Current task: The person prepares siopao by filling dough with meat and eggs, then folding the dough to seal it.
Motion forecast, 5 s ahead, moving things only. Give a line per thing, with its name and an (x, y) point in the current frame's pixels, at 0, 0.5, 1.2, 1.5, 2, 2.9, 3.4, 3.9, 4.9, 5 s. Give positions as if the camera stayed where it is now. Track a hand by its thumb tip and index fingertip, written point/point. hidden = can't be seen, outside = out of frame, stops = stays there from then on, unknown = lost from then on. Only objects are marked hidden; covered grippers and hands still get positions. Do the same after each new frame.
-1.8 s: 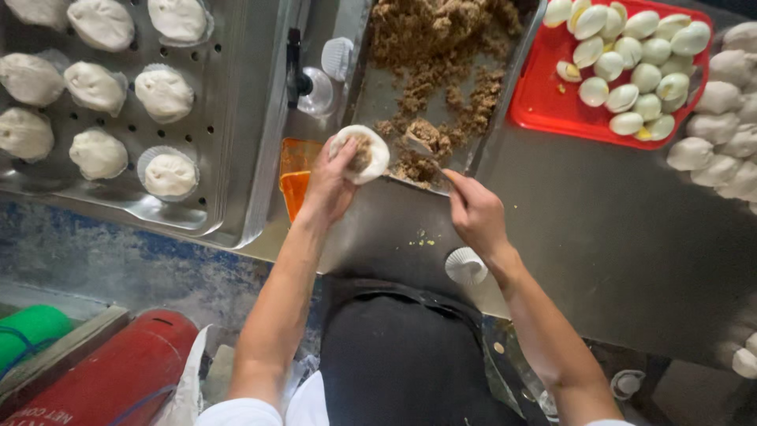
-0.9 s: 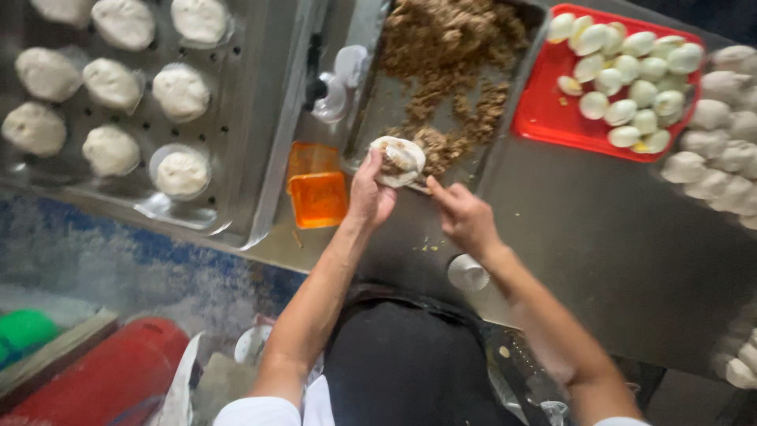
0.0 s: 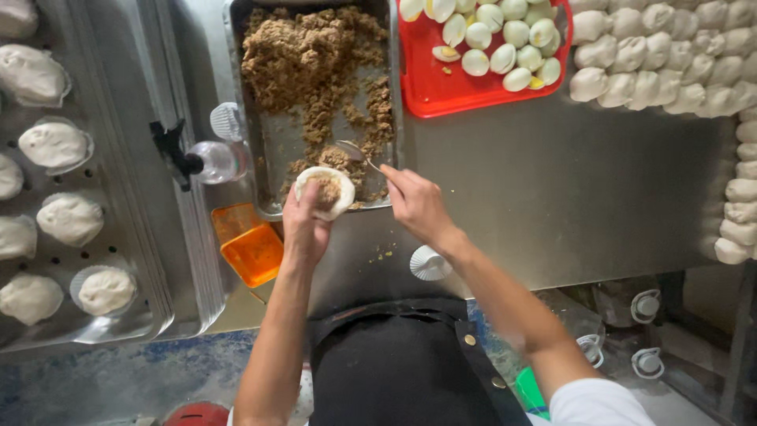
white dough bun: (324, 192) (327, 199) (339, 232) (348, 252) (374, 254) (376, 268) (374, 294) (390, 307) (392, 313) (391, 315)
metal spoon: (363, 159) (382, 159) stops
boiled egg piece: (475, 62) (466, 56) (416, 235) (404, 245) (402, 241) (374, 271) (365, 294) (384, 311) hidden hidden
left hand: (312, 185)/(315, 173) (315, 189)/(318, 180) (329, 224)/(334, 215) (343, 242)/(347, 234) (375, 248)/(379, 242) (380, 266)/(383, 250) (370, 315)/(376, 267) (395, 330)/(397, 287) (394, 309)/(404, 287) (392, 312)/(404, 288)
right hand: (390, 183)/(383, 168) (455, 65)/(470, 33) (410, 242)/(413, 220) (395, 253)/(406, 234) (404, 243)/(406, 229) (403, 286)/(400, 275) (410, 293)/(407, 278) (416, 324)/(421, 283) (402, 320)/(404, 308) (401, 319)/(400, 302)

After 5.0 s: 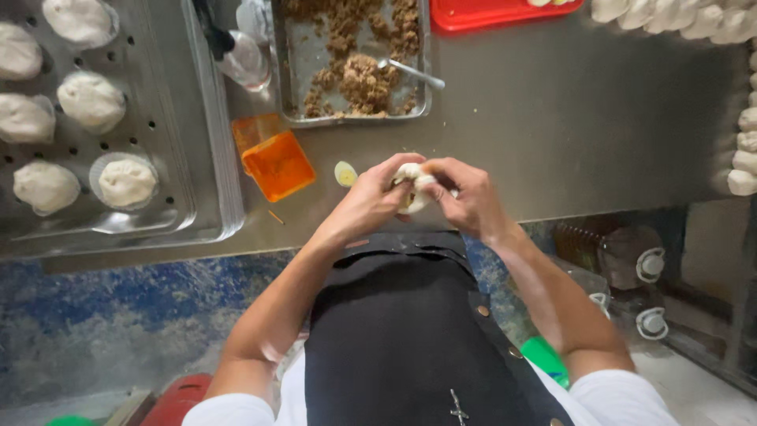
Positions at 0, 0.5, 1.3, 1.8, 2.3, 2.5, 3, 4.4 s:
white dough bun: (413, 187) (404, 184) (394, 194) (480, 248) (528, 260) (509, 247) (475, 225) (464, 177)
left hand: (414, 183)/(425, 163) (395, 193)/(400, 131) (366, 223)/(370, 163) (523, 313)/(503, 231) (559, 300)/(556, 230) (517, 259)/(534, 225) (450, 217)/(476, 200) (424, 168)/(452, 166)
right hand: (423, 190)/(423, 168) (408, 202)/(405, 179) (415, 205)/(414, 191) (512, 253)/(516, 234) (555, 271)/(560, 249) (539, 255)/(543, 235) (508, 234)/(507, 221) (467, 191)/(466, 168)

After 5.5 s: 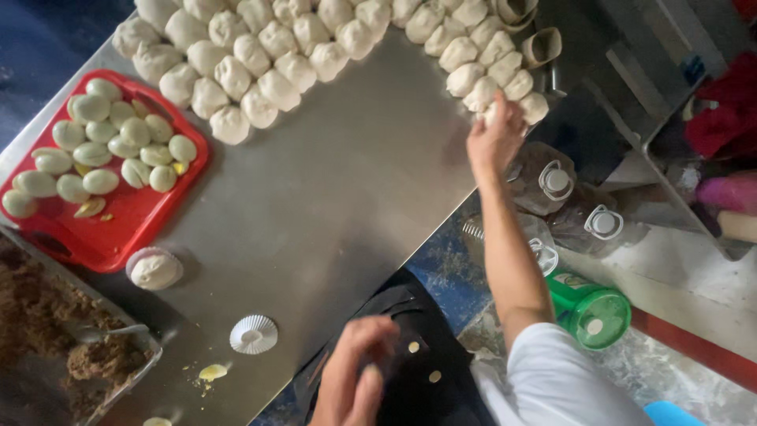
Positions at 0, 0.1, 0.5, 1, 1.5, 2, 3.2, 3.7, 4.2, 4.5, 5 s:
white dough bun: (490, 116) (494, 114) (501, 147) (288, 310) outside outside (116, 380) outside (108, 385) (59, 407) (96, 407)
metal spoon: (114, 333) (114, 333) (114, 333) (114, 333) (114, 333) (61, 357) (105, 359) (79, 379) (78, 408) outside (58, 388)
left hand: (379, 364)/(387, 321) (391, 337)/(395, 299) (407, 296)/(410, 273) (219, 282)/(253, 243) outside outside (53, 418)/(70, 391) outside outside/(61, 401) outside/(5, 421) outside/(40, 414)
right hand: (481, 118)/(498, 91) (493, 124)/(519, 98) (498, 157)/(510, 149) (293, 337)/(282, 291) outside outside (90, 379)/(64, 381) (93, 389)/(73, 391) (99, 401)/(73, 400) outside (105, 371)/(104, 365)

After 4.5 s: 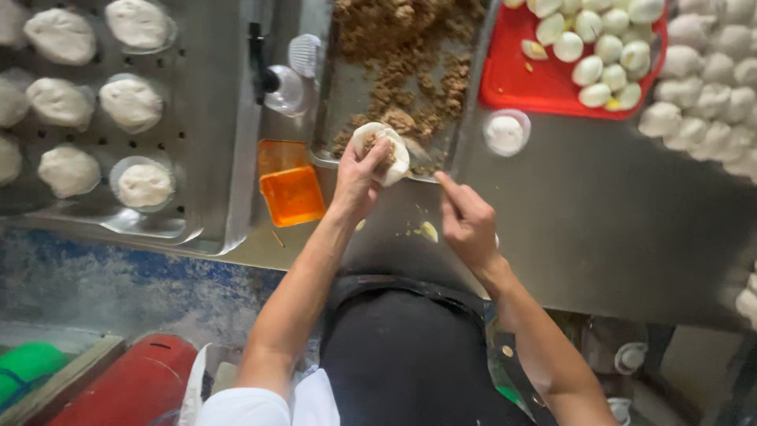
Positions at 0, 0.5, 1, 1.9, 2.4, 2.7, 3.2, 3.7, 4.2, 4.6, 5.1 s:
white dough bun: (382, 153) (399, 180) (399, 229) (433, 246) (438, 249) (443, 249) (453, 277) (456, 277) (454, 266) (447, 262) (455, 261)
metal spoon: (423, 159) (454, 158) (475, 173) stops
boiled egg wedge: (429, 231) (429, 231) (450, 231) (433, 240) (428, 236) (433, 239) (437, 260) hidden hidden hidden hidden
left hand: (382, 142)/(381, 130) (397, 164)/(401, 152) (400, 224)/(405, 211) (442, 242)/(448, 233) (440, 256)/(444, 227) (449, 261)/(447, 228) (451, 283)/(463, 255) (459, 276)/(472, 262) (449, 276)/(454, 218) (440, 266)/(450, 239) (436, 263)/(447, 236)
right hand: (445, 197)/(438, 175) (470, 179)/(461, 172) (457, 248)/(463, 232) (451, 267)/(452, 254) (482, 260)/(483, 247) (467, 268)/(472, 261) (474, 294)/(492, 261) (470, 278)/(474, 266) (460, 286)/(461, 264) (455, 285)/(457, 270) (458, 283)/(474, 257)

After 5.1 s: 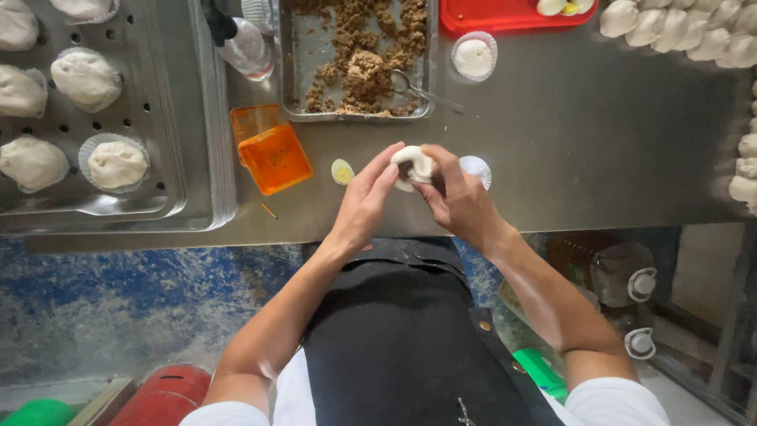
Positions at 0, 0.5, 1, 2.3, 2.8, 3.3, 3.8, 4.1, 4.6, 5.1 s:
white dough bun: (412, 167) (407, 181) (410, 185) (433, 202) (486, 181) (535, 113) (506, 55) stops
white dough bun: hidden hidden hidden hidden hidden hidden outside (747, 191) (586, 192) (471, 156)
white paper liner: (475, 173) (475, 173) (475, 173) (475, 173) (475, 173) (524, 118) (506, 55) stops
stack of white paper liners: hidden hidden hidden hidden hidden (455, 188) (440, 176) (467, 165) stops
left hand: (392, 171)/(401, 148) (410, 218)/(401, 151) (410, 193)/(421, 164) (420, 163)/(434, 167) (441, 164)/(434, 180) (469, 164)/(475, 168) (482, 167)/(480, 168) (526, 159)/(522, 160) (561, 130)/(583, 142) (438, 94)/(484, 73)
right hand: (417, 185)/(427, 153) (434, 193)/(427, 171) (430, 197)/(438, 164) (424, 239)/(451, 186) (479, 197)/(491, 175) (516, 132)/(564, 104) (664, 111)/(681, 100) (727, 192)/outside (580, 184)/(561, 181) (447, 139)/(486, 79)

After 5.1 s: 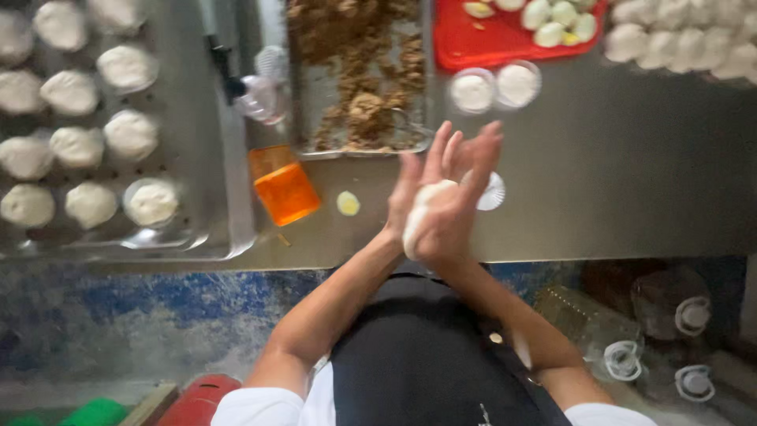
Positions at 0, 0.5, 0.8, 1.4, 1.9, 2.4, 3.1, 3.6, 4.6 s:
white dough bun: (426, 215) (302, 247) (304, 226) (308, 174) (314, 148) (307, 112) (316, 132) (265, 203) (345, 200)
metal spoon: (412, 124) (412, 124) (360, 127) (337, 135) (336, 124) (328, 101) (365, 123) (361, 115) (361, 115)
boiled egg half: (348, 204) (348, 204) (348, 204) (348, 204) (348, 204) (348, 204) (348, 204) (330, 214) (358, 203)
left hand: (402, 152)/(450, 124) (324, 239)/(341, 229) (327, 236)/(327, 231) (311, 175)/(317, 169) (308, 148)/(320, 135) (318, 119)/(314, 107) (319, 133)/(320, 119) (279, 203)/(273, 185) (358, 203)/(364, 186)
right hand: (411, 194)/(446, 135) (345, 230)/(341, 225) (379, 138)/(383, 133) (364, 148)/(349, 137) (363, 137)/(350, 124) (358, 136)/(347, 111) (387, 136)/(383, 120) (326, 218)/(332, 199) (367, 217)/(365, 204)

